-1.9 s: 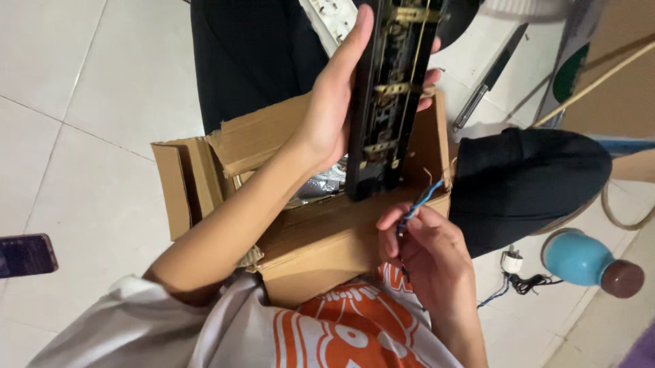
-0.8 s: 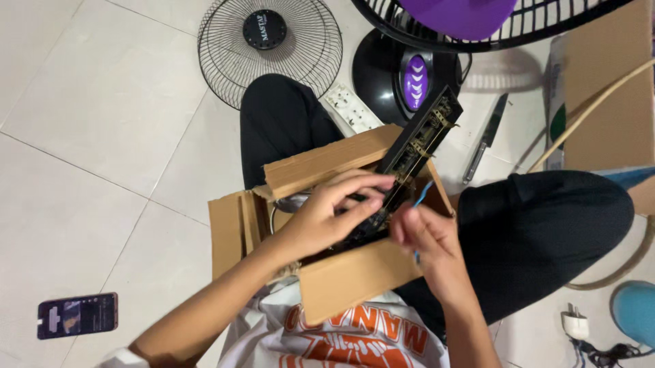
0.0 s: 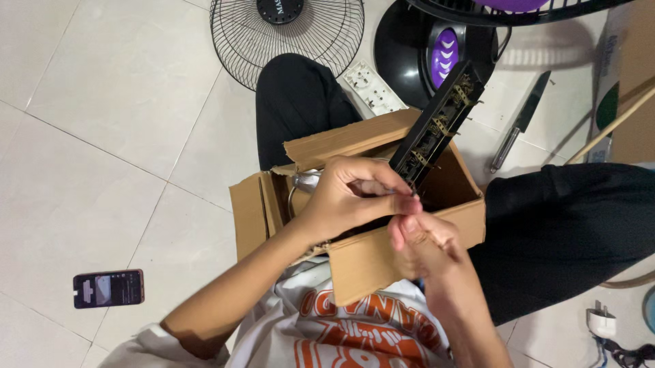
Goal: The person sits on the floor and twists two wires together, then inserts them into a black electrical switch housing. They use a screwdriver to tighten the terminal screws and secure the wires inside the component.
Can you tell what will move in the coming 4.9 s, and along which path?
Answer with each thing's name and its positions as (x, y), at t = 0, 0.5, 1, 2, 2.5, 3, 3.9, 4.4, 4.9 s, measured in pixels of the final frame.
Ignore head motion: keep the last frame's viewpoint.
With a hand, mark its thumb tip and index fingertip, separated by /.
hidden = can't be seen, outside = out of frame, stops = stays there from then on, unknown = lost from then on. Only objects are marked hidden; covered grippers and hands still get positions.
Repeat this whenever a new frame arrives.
black power strip housing with brass contacts: (430, 138) (430, 138) (430, 138) (430, 138) (430, 138) (430, 138) (439, 184) (478, 180) (502, 36)
blue and black twisted wire: (416, 201) (413, 196) (402, 192) (407, 223) (408, 224) (413, 240) (457, 244) (486, 282) (462, 251)
left hand: (406, 207)/(404, 204) (409, 191)/(408, 184) (406, 191)/(401, 182) (402, 211)/(397, 206) (402, 211)/(398, 208) (404, 219)/(398, 226) (428, 194)/(416, 199) (445, 181)/(467, 204) (467, 55)/(522, 88)
right hand: (404, 219)/(397, 247) (414, 211)/(416, 203) (415, 207)/(409, 205) (413, 242)/(413, 234) (413, 244)/(417, 238) (418, 250)/(424, 242) (458, 255)/(439, 261) (482, 287)/(460, 286) (464, 261)/(442, 263)

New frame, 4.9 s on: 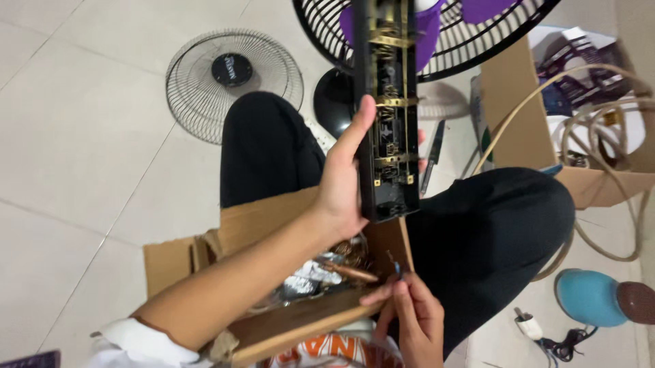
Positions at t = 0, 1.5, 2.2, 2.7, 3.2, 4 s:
black power strip housing with brass contacts: (387, 87) (344, 156) (343, 157) (345, 156) (346, 156) (352, 154)
blue and black twisted wire: (398, 272) (361, 232) (367, 228) stops
left hand: (360, 100)/(407, 124) (290, 149)/(351, 150) (324, 170)/(351, 150) (291, 151)/(359, 148) (295, 153)/(358, 152) (308, 148)/(363, 149)
right hand: (402, 281)/(384, 287) (370, 238)/(355, 259) (374, 233)/(360, 259) (379, 239)/(363, 261) (380, 237)/(367, 260) (376, 234)/(367, 258)

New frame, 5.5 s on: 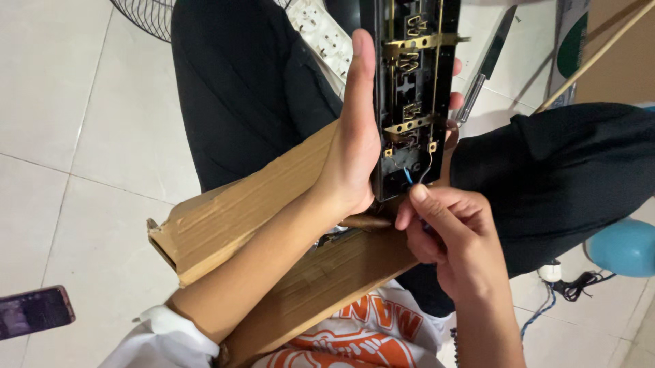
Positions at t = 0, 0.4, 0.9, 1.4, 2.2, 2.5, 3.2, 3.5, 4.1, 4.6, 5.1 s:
black power strip housing with brass contacts: (414, 56) (412, 58) (414, 56) (435, 65) (418, 56) (410, 54) (409, 58) (388, 53) (361, 32) (376, 30) (378, 41)
blue and black twisted wire: (411, 183) (411, 190) (412, 202) (408, 195) (408, 188) (407, 185) (404, 177) (409, 170) (429, 198) (436, 207) (432, 208)
left hand: (350, 37)/(445, 55) (345, 38)/(447, 52) (345, 38)/(447, 59) (388, 55)/(459, 75) (355, 47)/(443, 66) (343, 51)/(434, 62) (357, 65)/(433, 67) (327, 57)/(423, 55) (318, 90)/(412, 70) (317, 87)/(417, 73) (328, 95)/(420, 78)
right hand: (425, 188)/(407, 223) (426, 187)/(415, 230) (424, 197)/(413, 227) (417, 187)/(417, 225) (420, 189)/(432, 228) (418, 186)/(431, 225) (411, 183)/(418, 226) (416, 183)/(419, 199) (404, 180)/(423, 172) (411, 184)/(428, 185) (411, 192)/(420, 192)

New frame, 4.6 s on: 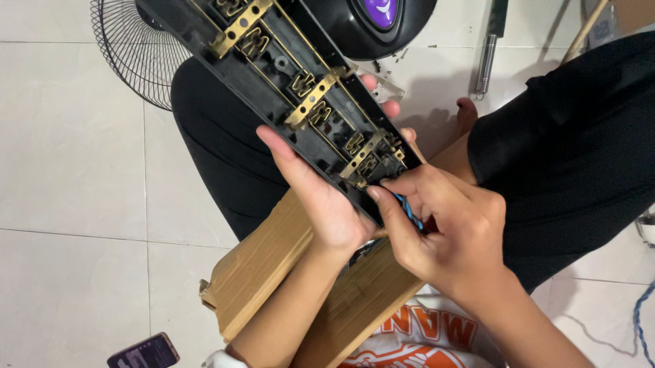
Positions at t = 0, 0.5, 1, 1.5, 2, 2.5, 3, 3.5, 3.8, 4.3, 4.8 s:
black power strip housing with brass contacts: (287, 66) (295, 73) (308, 73) (289, 32) (266, 58) (276, 64) (267, 60) (278, 57) (273, 61) (289, 51) (284, 50)
blue and black twisted wire: (408, 209) (407, 209) (415, 222) (391, 199) (418, 196) (388, 191) (387, 191) (388, 188) (383, 190) (381, 194) (365, 198)
left hand: (258, 133)/(344, 86) (266, 139)/(356, 85) (274, 133)/(367, 86) (276, 125)/(365, 73) (243, 122)/(330, 68) (249, 124)/(339, 76) (244, 126)/(329, 72) (246, 125)/(339, 75) (245, 123)/(337, 76) (254, 116)/(345, 77) (253, 115)/(344, 78)
right hand: (378, 191)/(393, 188) (383, 198)/(389, 197) (384, 207)/(388, 205) (388, 216)/(408, 188) (425, 211)/(429, 210) (393, 201)/(393, 189) (395, 204)/(396, 191) (395, 199)/(395, 187) (389, 203)/(392, 190) (389, 201)/(406, 181) (375, 201)/(407, 181)

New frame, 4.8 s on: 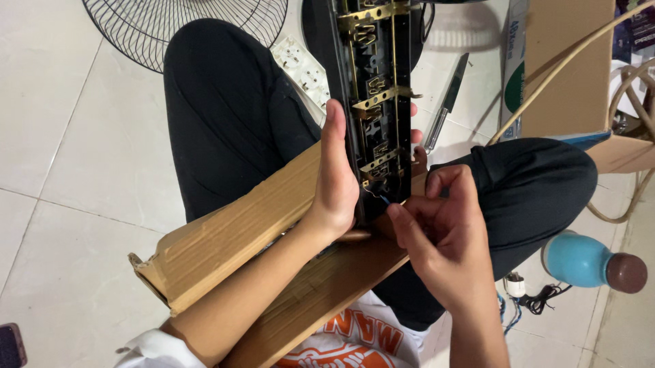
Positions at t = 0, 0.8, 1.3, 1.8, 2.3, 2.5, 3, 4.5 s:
black power strip housing with brass contacts: (374, 61) (375, 63) (358, 64) (361, 60) (356, 61) (355, 63) (354, 62) (358, 73)
blue and black twisted wire: (387, 201) (388, 201) (385, 197) (391, 197) (388, 196) (389, 196) (384, 192) (405, 204)
left hand: (324, 100)/(402, 102) (327, 101)/(403, 101) (313, 102)/(396, 94) (314, 101)/(400, 96) (312, 101)/(399, 94) (312, 99)/(397, 91) (313, 104)/(391, 87) (317, 108)/(400, 99)
right hand: (394, 206)/(430, 195) (396, 207)/(434, 195) (391, 201)/(426, 199) (397, 201)/(434, 194) (396, 198)/(430, 196) (396, 199)/(431, 195) (390, 196)/(421, 193) (407, 215)/(422, 196)

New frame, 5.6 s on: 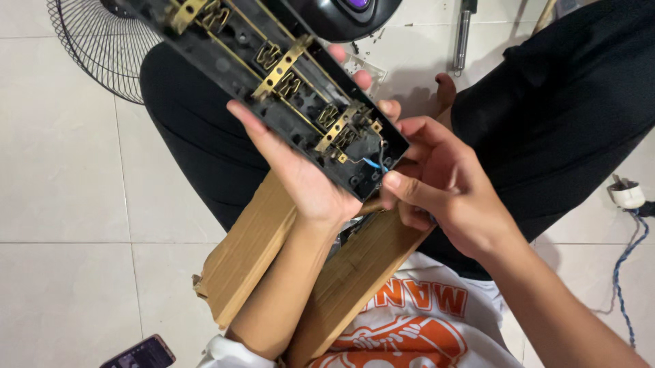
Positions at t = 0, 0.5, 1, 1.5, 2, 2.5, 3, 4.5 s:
black power strip housing with brass contacts: (256, 51) (253, 57) (255, 56) (259, 55) (248, 57) (233, 70) (217, 71) (213, 72)
blue and black twisted wire: (382, 169) (379, 169) (379, 169) (381, 167) (382, 167) (385, 163) (402, 171) (388, 168)
left hand: (226, 108)/(329, 69) (227, 119)/(316, 67) (230, 117)/(319, 62) (231, 116)/(320, 59) (232, 123)/(319, 63) (234, 142)/(307, 70) (251, 148)/(317, 76) (257, 152)/(308, 81)
right hand: (389, 180)/(394, 139) (381, 178)/(386, 146) (384, 177)/(383, 137) (383, 177)/(385, 148) (386, 178)/(400, 146) (397, 172)/(404, 163) (376, 174)/(379, 148) (388, 180)/(426, 137)

